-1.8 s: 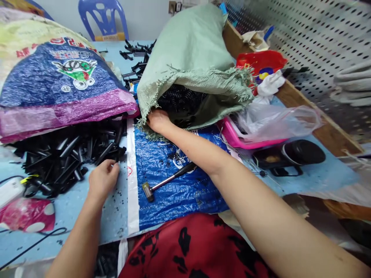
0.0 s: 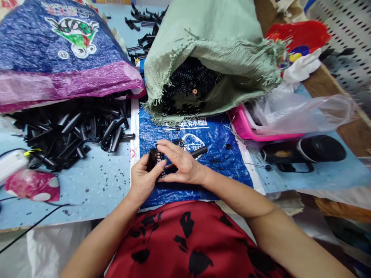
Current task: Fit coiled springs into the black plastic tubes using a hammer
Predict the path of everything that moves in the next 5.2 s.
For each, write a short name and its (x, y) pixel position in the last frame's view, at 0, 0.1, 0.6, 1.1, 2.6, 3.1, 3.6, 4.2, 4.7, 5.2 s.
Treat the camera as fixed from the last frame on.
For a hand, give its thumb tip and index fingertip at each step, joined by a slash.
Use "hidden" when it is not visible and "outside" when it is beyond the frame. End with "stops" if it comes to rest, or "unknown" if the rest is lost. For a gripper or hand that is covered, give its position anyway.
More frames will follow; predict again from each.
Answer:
black plastic tube: (151, 161) (152, 163) (158, 169) (143, 162) hidden hidden hidden hidden hidden hidden
coiled spring: (161, 164) (161, 164) (161, 174) (138, 164) hidden hidden hidden hidden hidden hidden
black plastic tube: (117, 139) (117, 139) (117, 139) (117, 139) (117, 137) (113, 137) (138, 163) (152, 161) (156, 169) (136, 165)
coiled spring: hidden hidden hidden hidden hidden (175, 108) (177, 154) (161, 165) (161, 169) (133, 166)
left hand: (164, 161)/(159, 160) (156, 157)/(159, 161) (161, 164)/(160, 161) (147, 166)/(143, 161) (120, 142)/(114, 144) (116, 145)/(110, 141) (143, 154)/(137, 153) (164, 160)/(159, 160) (158, 159)/(157, 157) (142, 167)/(138, 163)
right hand: (161, 184)/(161, 143) (162, 185)/(163, 148) (159, 193)/(161, 156) (181, 164)/(176, 161) (158, 102)/(157, 102) (175, 118)/(176, 108) (177, 133)/(166, 143) (161, 185)/(161, 145) (157, 189)/(160, 152) (176, 168)/(175, 165)

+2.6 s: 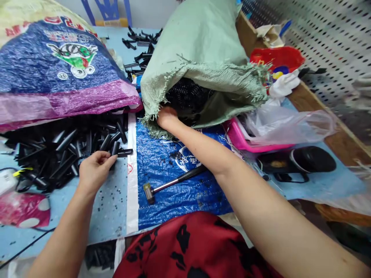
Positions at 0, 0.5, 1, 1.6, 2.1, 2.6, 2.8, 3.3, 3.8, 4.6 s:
small hammer with black grip: (176, 181) (176, 181) (176, 181) (176, 181) (176, 181) (178, 180) (171, 173) (161, 197) (189, 179) (189, 179)
green woven sack of springs: (198, 62) (198, 62) (198, 62) (198, 62) (198, 62) (198, 62) (198, 62) (198, 62) (198, 62) (220, 53)
black plastic tube: (114, 152) (110, 154) (136, 182) (150, 178) (155, 188) (134, 180) (136, 183) (133, 189) hidden hidden
coiled spring: hidden (173, 120) (176, 168) (160, 182) (160, 186) (131, 181) hidden hidden hidden hidden
left hand: (117, 156)/(111, 158) (114, 161)/(108, 157) (142, 170)/(135, 168) (163, 176)/(158, 175) (157, 176)/(155, 171) (140, 182)/(136, 178) (143, 184)/(137, 182) (144, 184)/(134, 181) (127, 220)/(122, 211) (172, 115)/(170, 115)
right hand: (155, 114)/(154, 113) (173, 131)/(173, 120) (175, 148)/(165, 157) (161, 203)/(160, 162) (157, 207)/(159, 169) (175, 182)/(174, 179) (170, 179)/(167, 175) (154, 205)/(154, 198) (187, 154)/(184, 148) (184, 125)/(181, 123)

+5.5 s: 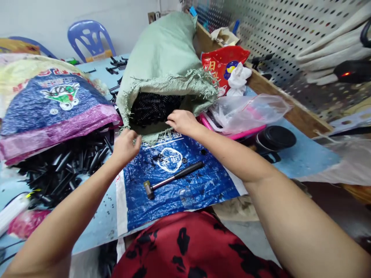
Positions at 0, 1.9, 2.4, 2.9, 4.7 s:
green woven sack of springs: (163, 76) (158, 74) stops
left hand: (139, 138)/(137, 137) (124, 118)/(124, 116) (143, 134)/(138, 130) (139, 128)/(135, 129) (149, 131)/(147, 132)
right hand: (167, 123)/(169, 123) (176, 126)/(182, 119) (185, 128)/(183, 116) (177, 107)/(175, 107) (182, 105)/(180, 106)

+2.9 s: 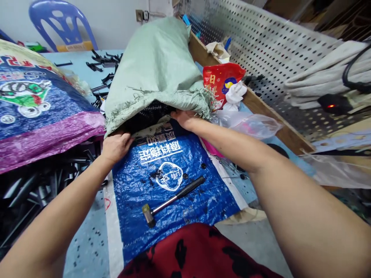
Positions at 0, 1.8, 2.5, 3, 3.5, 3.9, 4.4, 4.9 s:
green woven sack of springs: (158, 80) (157, 79) (162, 75) (167, 78) (161, 76) (161, 79) (161, 78) (168, 75)
left hand: (133, 139)/(127, 139) (144, 142)/(141, 142) (158, 103)/(161, 100) (165, 137)/(162, 131) (161, 134)/(162, 132) (133, 143)/(125, 156) (128, 138)/(127, 136) (126, 146)/(123, 149)
right hand: (176, 118)/(172, 116) (182, 116)/(178, 116) (199, 104)/(197, 98) (205, 106)/(209, 90) (180, 122)/(178, 123) (160, 136)/(158, 137) (161, 139)/(158, 141) (166, 141)/(162, 138)

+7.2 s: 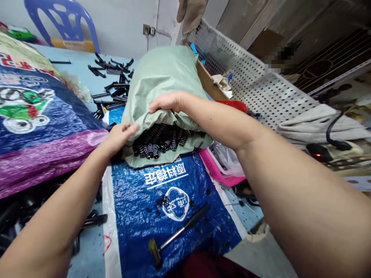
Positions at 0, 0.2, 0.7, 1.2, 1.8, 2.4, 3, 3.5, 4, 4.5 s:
green woven sack of springs: (167, 104) (162, 100) (161, 93) (168, 93) (171, 91) (169, 91) (169, 102) (174, 128) (192, 137) (192, 137)
right hand: (151, 112)/(153, 117) (145, 108)/(150, 114) (161, 162)/(162, 158) (167, 151)/(164, 153) (163, 170)/(165, 172) (161, 166)/(162, 169) (161, 175)/(162, 176) (169, 193)/(166, 187) (227, 196)/(221, 183) (227, 183)/(216, 170)

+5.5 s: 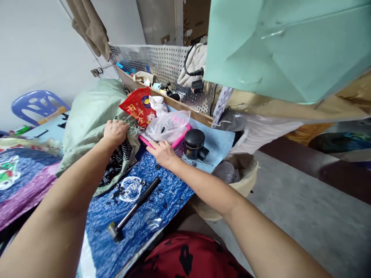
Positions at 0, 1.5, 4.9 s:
green woven sack of springs: (100, 131) (105, 138) (105, 138)
left hand: (127, 132)/(128, 134) (89, 174)/(60, 160) outside
right hand: (154, 150)/(148, 149) (144, 161)/(142, 149) (167, 256)/(181, 257)

